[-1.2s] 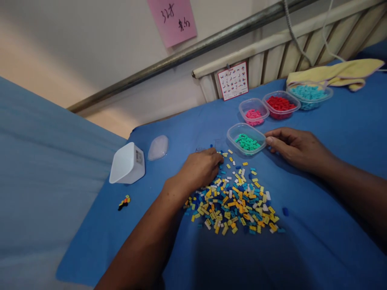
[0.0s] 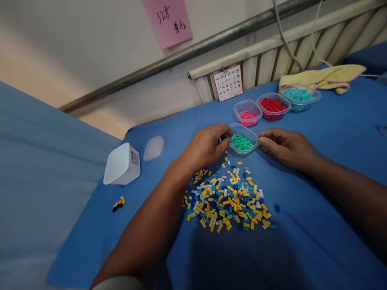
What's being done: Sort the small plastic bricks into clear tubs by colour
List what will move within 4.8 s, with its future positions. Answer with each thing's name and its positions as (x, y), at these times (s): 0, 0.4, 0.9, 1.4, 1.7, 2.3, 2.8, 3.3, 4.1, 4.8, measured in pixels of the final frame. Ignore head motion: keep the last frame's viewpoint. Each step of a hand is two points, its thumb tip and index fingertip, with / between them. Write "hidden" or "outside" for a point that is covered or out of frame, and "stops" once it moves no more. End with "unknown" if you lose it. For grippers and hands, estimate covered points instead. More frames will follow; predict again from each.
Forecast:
pile of mixed yellow, blue and white bricks: (226, 200) (226, 200) (226, 200) (226, 200) (226, 200) (226, 200) (226, 200) (227, 199) (220, 190) (227, 194)
left hand: (227, 141)/(232, 138) (206, 151)/(210, 151) (206, 152)/(204, 154) (223, 139)/(228, 139) (203, 151)/(206, 151) (195, 170)/(199, 163) (185, 172)/(191, 171) (208, 162)/(203, 148) (266, 262)/(275, 218) (211, 174)/(206, 156)
right hand: (257, 141)/(254, 141) (257, 141)/(254, 141) (257, 141)/(254, 142) (256, 142)/(254, 142) (257, 142)/(255, 142) (258, 145)/(260, 144) (260, 146)/(261, 143) (259, 145)/(259, 144) (254, 157)/(245, 145) (265, 143)/(259, 138)

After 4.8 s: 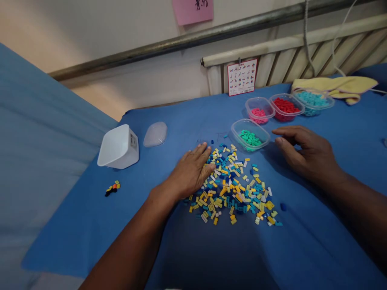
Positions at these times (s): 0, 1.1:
pile of mixed yellow, blue and white bricks: (230, 188) (219, 182)
left hand: (217, 166)/(211, 148) (296, 239)/(296, 223)

